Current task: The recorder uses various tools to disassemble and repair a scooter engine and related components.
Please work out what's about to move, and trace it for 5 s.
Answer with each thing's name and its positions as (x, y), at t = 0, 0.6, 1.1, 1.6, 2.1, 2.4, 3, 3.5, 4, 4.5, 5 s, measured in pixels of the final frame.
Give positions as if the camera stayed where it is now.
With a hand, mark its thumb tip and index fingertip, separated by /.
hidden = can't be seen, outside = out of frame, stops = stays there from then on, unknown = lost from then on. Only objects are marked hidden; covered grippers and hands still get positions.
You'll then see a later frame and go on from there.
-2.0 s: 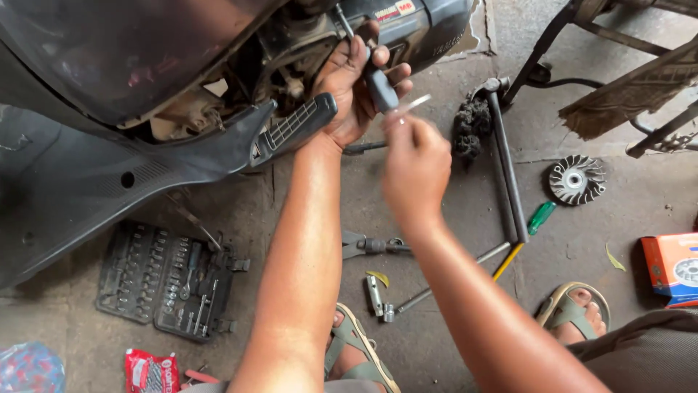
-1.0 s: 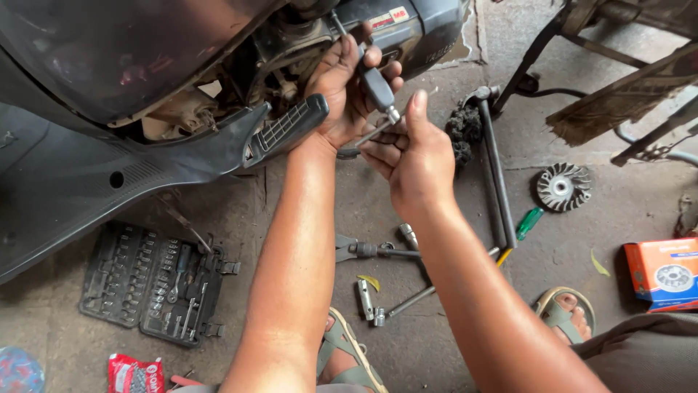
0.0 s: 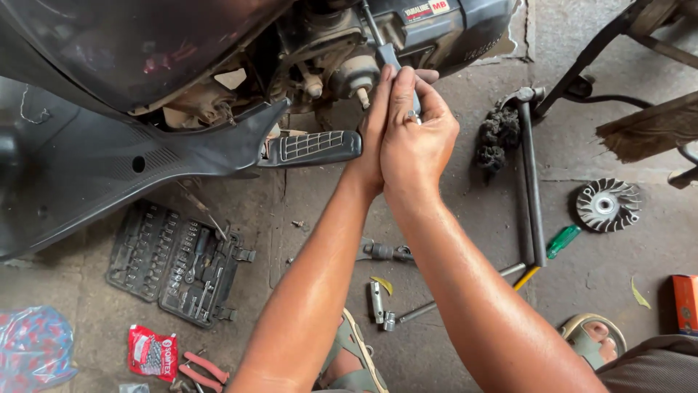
black-handled socket driver with T-bar: (389, 60) (396, 57) (387, 60) (379, 67) (381, 70) (378, 78) (347, 252) (334, 199) (348, 178) (315, 243) (377, 257)
left hand: (380, 72)/(432, 76) (400, 78)/(408, 58) (392, 79)/(401, 71) (405, 80)/(412, 97) (412, 84)/(410, 110) (405, 95)/(406, 123) (295, 323)/(271, 321) (241, 380)/(241, 381) outside outside (233, 342)/(260, 326)
right hand: (400, 74)/(392, 78) (420, 71)/(395, 74) (402, 67)/(415, 65) (388, 78)/(388, 62) (389, 83)/(390, 63) (391, 85)/(389, 67) (364, 264)/(347, 251) (340, 210)/(333, 197) (339, 171)/(340, 159) (320, 257)/(315, 250) (290, 351)/(296, 340)

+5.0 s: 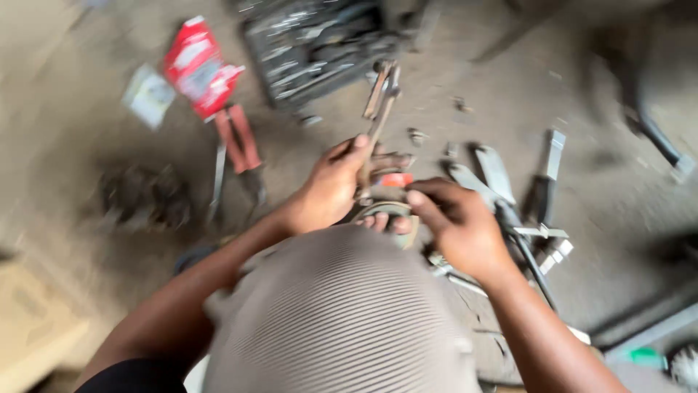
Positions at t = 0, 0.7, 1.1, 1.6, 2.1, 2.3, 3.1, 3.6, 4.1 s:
metal kick-start lever: (378, 122) (506, 157) (516, 144) (494, 126) (522, 131) (520, 131) (526, 130) (534, 131) (534, 135)
left hand: (359, 134)/(387, 146) (447, 163)/(439, 178) (438, 155)/(433, 171) (435, 147)/(436, 167) (432, 151)/(433, 166) (435, 150)/(435, 166) (434, 150)/(434, 164) (432, 149)/(434, 164) (429, 153)/(432, 168)
right hand: (414, 197)/(412, 191) (437, 235)/(442, 241) (445, 217)/(438, 229) (447, 203)/(438, 213) (440, 213)/(438, 212) (439, 210)/(433, 221) (445, 211)/(441, 208) (443, 217)/(444, 210) (442, 214)/(447, 205)

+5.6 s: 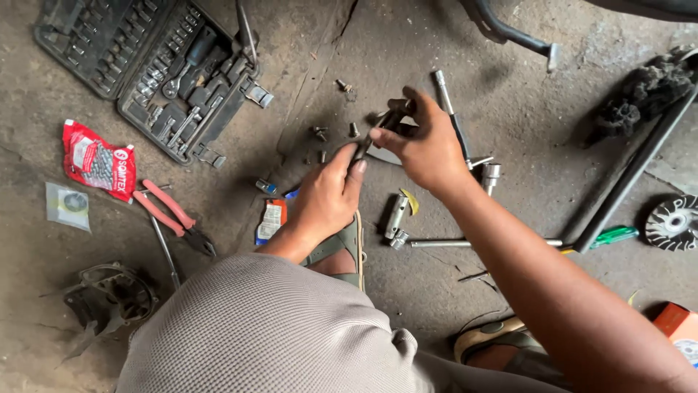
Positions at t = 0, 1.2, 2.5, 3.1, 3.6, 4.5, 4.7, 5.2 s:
metal kick-start lever: (368, 142) (463, 155) outside outside outside outside outside outside
left hand: (363, 161)/(358, 148) (419, 165)/(427, 142) outside outside outside outside (437, 69)/(419, 61) (386, 70)/(376, 71)
right hand: (371, 137)/(410, 86) (474, 142)/(462, 127) outside outside outside outside (554, 114)/(542, 114) (465, 147)/(465, 135)

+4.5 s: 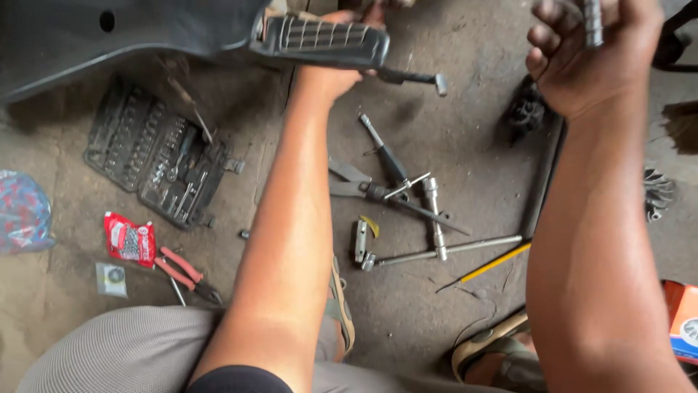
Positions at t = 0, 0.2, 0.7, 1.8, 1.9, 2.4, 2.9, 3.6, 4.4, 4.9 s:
metal kick-start lever: (592, 22) (607, 34) (607, 34) outside outside outside stops
left hand: (375, 14)/(379, 38) (353, 114)/(340, 113) (323, 126)/(319, 129) (385, 16)/(393, 15) (384, 16)/(393, 14) (391, 11)/(400, 16) (404, 22)/(398, 4) (409, 25)/(406, 14) (400, 22)/(397, 6) (405, 25)/(400, 8)
right hand: outside (446, 117)/(443, 120) (402, 163)/(399, 154) outside outside outside (418, 5)/(412, 24) (422, 17)/(409, 30) (411, 20)/(396, 25) (404, 28)/(391, 28)

